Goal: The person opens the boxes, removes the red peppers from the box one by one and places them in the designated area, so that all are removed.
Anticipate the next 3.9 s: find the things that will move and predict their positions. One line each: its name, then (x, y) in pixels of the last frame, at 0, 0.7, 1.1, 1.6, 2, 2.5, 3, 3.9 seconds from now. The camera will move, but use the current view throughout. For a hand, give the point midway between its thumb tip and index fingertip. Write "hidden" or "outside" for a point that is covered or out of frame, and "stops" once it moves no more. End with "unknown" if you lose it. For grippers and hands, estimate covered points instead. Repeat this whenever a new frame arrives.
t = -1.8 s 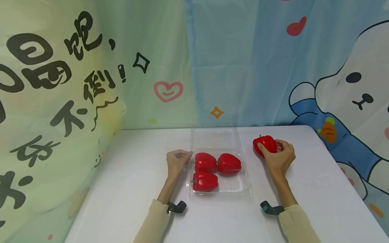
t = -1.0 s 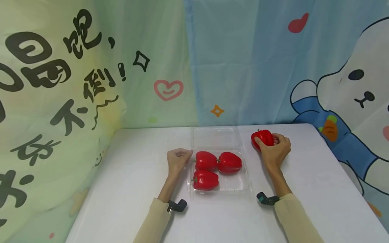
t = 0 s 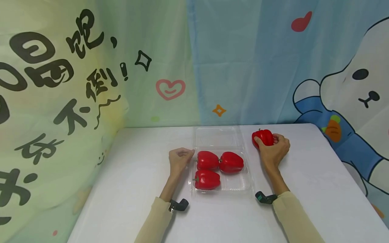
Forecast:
right hand: (269, 135) (266, 137) (265, 138) (264, 139) (267, 138) (269, 135) (266, 134) (255, 140)

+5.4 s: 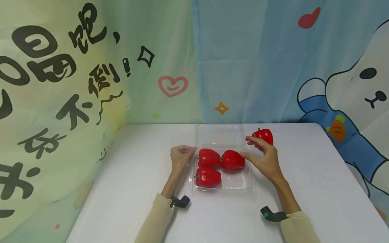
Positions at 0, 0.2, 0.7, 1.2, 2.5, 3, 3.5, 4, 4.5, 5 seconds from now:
right hand: (247, 145) (245, 147) (242, 150) (240, 152) (236, 155) (237, 156) (236, 157) stops

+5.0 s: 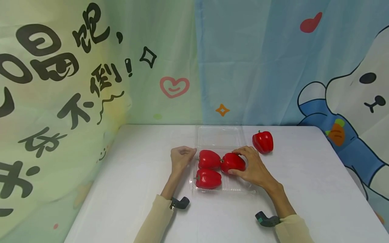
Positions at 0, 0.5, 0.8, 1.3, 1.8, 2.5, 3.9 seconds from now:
red bell pepper: (233, 163) (234, 163) (234, 162) (235, 162) (235, 160) (235, 160) (244, 154)
right hand: (235, 161) (235, 162) (236, 161) (236, 160) (237, 158) (236, 158) (245, 151)

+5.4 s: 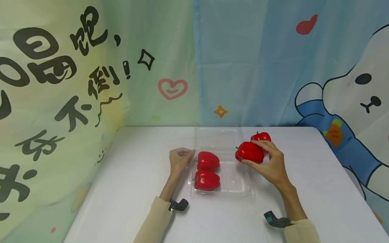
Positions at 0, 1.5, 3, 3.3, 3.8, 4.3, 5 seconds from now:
red bell pepper: (250, 153) (269, 153) (279, 156) (284, 155) (287, 153) (290, 150) (286, 143)
right hand: (251, 150) (270, 148) (280, 151) (285, 150) (289, 148) (293, 144) (291, 138)

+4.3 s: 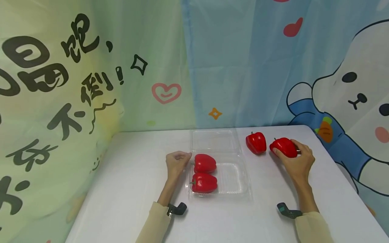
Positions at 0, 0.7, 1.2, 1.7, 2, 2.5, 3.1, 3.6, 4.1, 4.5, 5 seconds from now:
red bell pepper: (284, 148) (280, 142) stops

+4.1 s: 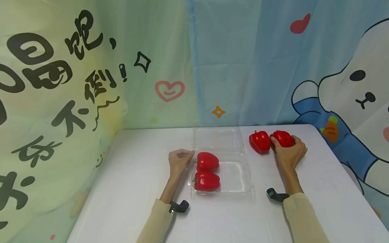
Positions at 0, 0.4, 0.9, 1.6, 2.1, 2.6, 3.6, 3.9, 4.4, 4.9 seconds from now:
right hand: (287, 136) (289, 135) (290, 132) (269, 136) (252, 147) (246, 151) (238, 160) (234, 163) (230, 166) (223, 170)

